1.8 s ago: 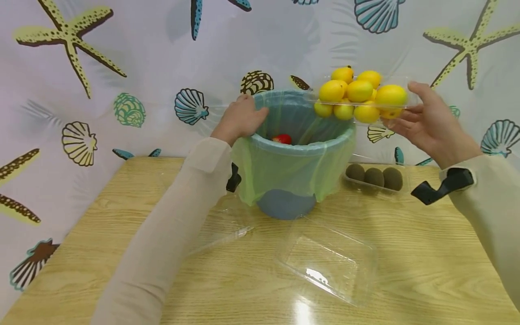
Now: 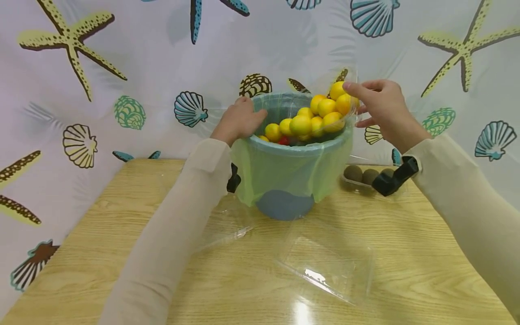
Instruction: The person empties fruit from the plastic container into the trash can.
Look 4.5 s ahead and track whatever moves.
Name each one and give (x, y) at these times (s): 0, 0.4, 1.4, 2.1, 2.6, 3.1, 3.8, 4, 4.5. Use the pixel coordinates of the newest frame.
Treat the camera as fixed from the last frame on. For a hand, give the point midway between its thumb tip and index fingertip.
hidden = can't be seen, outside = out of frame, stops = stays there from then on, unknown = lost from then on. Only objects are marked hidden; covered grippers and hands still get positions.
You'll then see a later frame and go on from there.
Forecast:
clear plastic container: (321, 116) (322, 112) (318, 106) (318, 103) (320, 102) (337, 100) (374, 108) (393, 119) (410, 143)
bunch of small yellow fruits: (315, 117) (322, 114) (301, 126) (294, 134) (288, 141) stops
right hand: (326, 95) (327, 93) (322, 96) (322, 98) (324, 99) (345, 101) (383, 112) (398, 121) (413, 145)

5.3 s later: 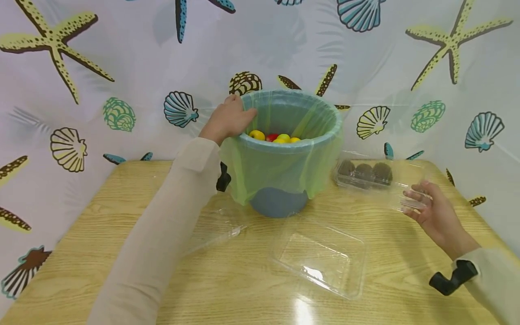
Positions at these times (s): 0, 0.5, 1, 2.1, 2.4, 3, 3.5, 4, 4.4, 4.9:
clear plastic container: (380, 181) (368, 199) (359, 212) (351, 215) stops
right hand: (388, 182) (373, 193) (364, 201) (363, 199) (369, 191) (371, 179) (371, 172) (370, 170) (367, 167) (373, 173)

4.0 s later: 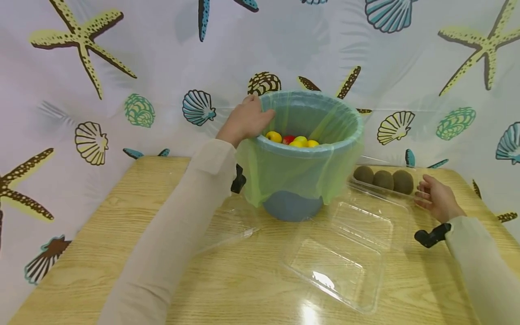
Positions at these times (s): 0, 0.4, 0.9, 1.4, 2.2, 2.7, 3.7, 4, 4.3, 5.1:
clear plastic container: (383, 181) (383, 181) (383, 183) (382, 185) (389, 179) (400, 168) (429, 125) (428, 111) (416, 103) (375, 98)
three brown kiwis: (383, 180) (383, 179) (381, 181) (380, 181) (386, 175) (398, 166) (423, 123) (421, 110) (409, 102) (369, 100)
right hand: (390, 177) (387, 174) (392, 179) (382, 181) (391, 173) (404, 164) (433, 124) (433, 108) (426, 99) (382, 91)

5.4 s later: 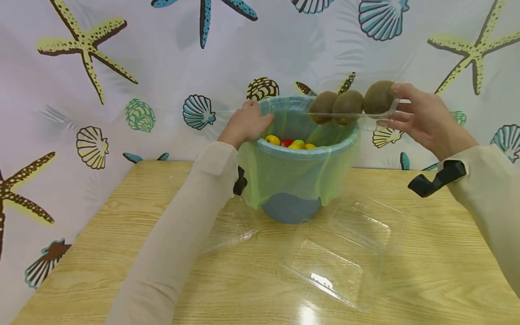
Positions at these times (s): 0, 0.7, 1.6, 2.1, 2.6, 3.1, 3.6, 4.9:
clear plastic container: (352, 104) (335, 108) (325, 106) (320, 102) (318, 103) (318, 106) (332, 98) (396, 106)
three brown kiwis: (348, 107) (330, 115) (318, 125) (300, 130) (290, 129) (291, 140) stops
right hand: (362, 94) (338, 95) (332, 96) (325, 93) (323, 94) (325, 94) (341, 93) (405, 113)

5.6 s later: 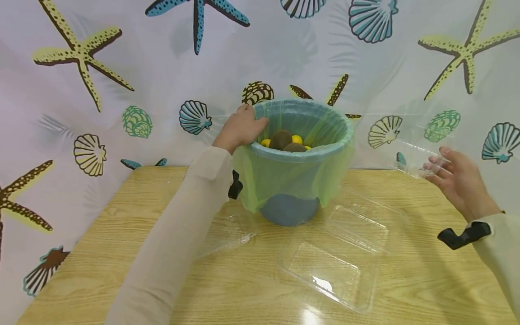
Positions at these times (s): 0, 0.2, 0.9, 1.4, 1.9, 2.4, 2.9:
clear plastic container: (408, 148) (401, 162) (381, 191) (380, 197) stops
right hand: (407, 150) (403, 159) (389, 183) (383, 190) (382, 195) (379, 197) (378, 197)

